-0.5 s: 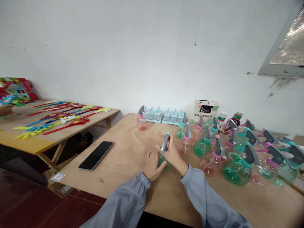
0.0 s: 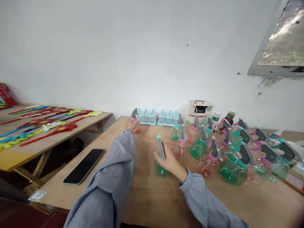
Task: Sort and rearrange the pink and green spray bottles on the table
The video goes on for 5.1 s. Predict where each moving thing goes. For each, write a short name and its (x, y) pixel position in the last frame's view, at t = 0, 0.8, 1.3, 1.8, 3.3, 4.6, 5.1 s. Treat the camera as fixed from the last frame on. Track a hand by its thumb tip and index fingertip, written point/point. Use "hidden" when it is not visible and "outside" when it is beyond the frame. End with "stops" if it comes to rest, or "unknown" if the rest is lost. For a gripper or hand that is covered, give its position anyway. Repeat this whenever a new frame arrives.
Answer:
green spray bottle: (162, 162) (171, 169) (172, 170) (169, 169) (188, 153) stops
pink spray bottle: (138, 137) (144, 157) (144, 157) (144, 157) (145, 158) (156, 181) hidden
right hand: (155, 153)/(156, 139) (166, 143)/(168, 148) (166, 145)/(165, 148) (165, 142)/(166, 149) (186, 179)/(198, 165) (158, 145)/(161, 150) unknown

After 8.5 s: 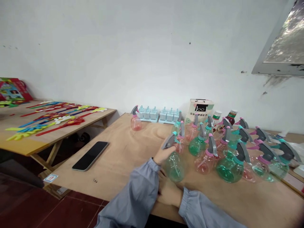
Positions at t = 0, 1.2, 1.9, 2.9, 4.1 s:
green spray bottle: (174, 162) (160, 166) (162, 164) (126, 136) (128, 129)
left hand: (177, 148)/(178, 139) (158, 139)/(163, 142) (160, 140)/(163, 144) (129, 126)/(126, 126) (193, 140)/(184, 122)
right hand: (147, 194)/(143, 182) (177, 160)/(174, 164) (177, 159)/(175, 164) (175, 161)/(174, 166) (211, 155)/(225, 153)

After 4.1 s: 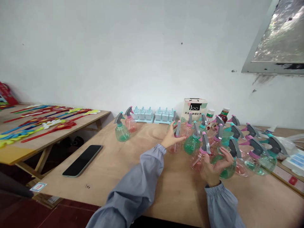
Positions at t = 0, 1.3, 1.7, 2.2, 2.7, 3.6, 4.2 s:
pink spray bottle: (175, 142) (164, 162) (163, 164) (156, 159) (112, 151) (112, 141) (112, 141)
green spray bottle: (175, 125) (175, 125) (175, 125) (175, 125) (175, 125) (175, 125) (173, 137)
pink spray bottle: (200, 158) (190, 161) stops
left hand: (187, 139)/(178, 121) (162, 138)/(163, 140) (162, 139)/(163, 143) (157, 136)/(159, 139) (115, 132)/(113, 130) (127, 133)/(118, 124) (179, 127)/(177, 119)
right hand: (204, 153)/(218, 150) (189, 156)/(190, 153) (189, 156)/(190, 153) (189, 156)/(190, 153) (189, 156)/(190, 152) (191, 157)/(193, 153) (191, 157)/(192, 154)

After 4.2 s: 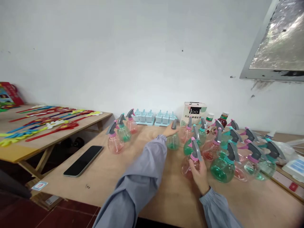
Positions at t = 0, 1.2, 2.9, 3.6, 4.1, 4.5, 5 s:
green spray bottle: (173, 139) (168, 159) (102, 154) stops
pink spray bottle: (191, 164) (191, 165) (188, 165) (169, 165) (164, 174) (166, 175) (162, 174)
left hand: (179, 130)/(178, 122) (163, 138)/(168, 133) (87, 147)/(72, 141) (173, 153)/(174, 138) (166, 148)/(171, 148) (168, 152)/(171, 150) (167, 148)/(169, 150)
right hand: (190, 159)/(192, 156) (190, 159)/(191, 155) (187, 161)/(189, 155) (186, 162)/(189, 153) (193, 149)/(201, 144) (188, 150)/(200, 144) (187, 151)/(199, 145)

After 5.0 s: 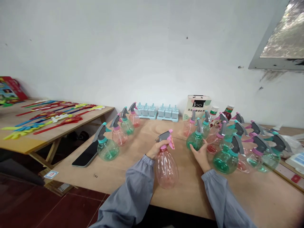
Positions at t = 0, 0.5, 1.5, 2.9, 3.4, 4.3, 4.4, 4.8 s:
pink spray bottle: (166, 165) (154, 145) hidden (150, 117) stops
green spray bottle: (195, 139) (194, 139) (184, 144) (167, 157) (167, 159) (153, 144) (146, 143) (142, 137)
pink spray bottle: (190, 126) (190, 126) (190, 126) (191, 124) (192, 138) (193, 147) stops
left hand: (171, 141)/(173, 143) (162, 132)/(160, 126) unknown
right hand: (190, 144)/(202, 138) (190, 144)/(201, 138) (179, 152)/(189, 142) (185, 126)/(195, 124) (184, 140)/(196, 135) (184, 149)/(197, 142) stops

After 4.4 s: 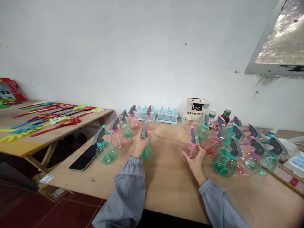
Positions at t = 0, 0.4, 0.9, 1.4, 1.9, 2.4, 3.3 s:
green spray bottle: (145, 146) (141, 139) (144, 129) stops
pink spray bottle: (192, 149) (192, 149) (191, 150) (183, 153) (169, 157) (169, 161) (167, 166)
green spray bottle: (225, 161) (225, 161) (225, 161) (225, 161) (225, 161) (206, 159) (191, 149)
left hand: (151, 134)/(148, 130) (145, 130)/(142, 128) (148, 120)/(145, 119) (177, 149)/(169, 131) (174, 141)/(172, 132) (168, 139)/(172, 137) (166, 141)/(171, 142)
right hand: (183, 152)/(196, 145) (183, 152)/(196, 145) (185, 152)/(195, 145) (177, 157)/(185, 147) (228, 162)/(250, 160) (200, 158)/(211, 150) (186, 154)/(195, 144)

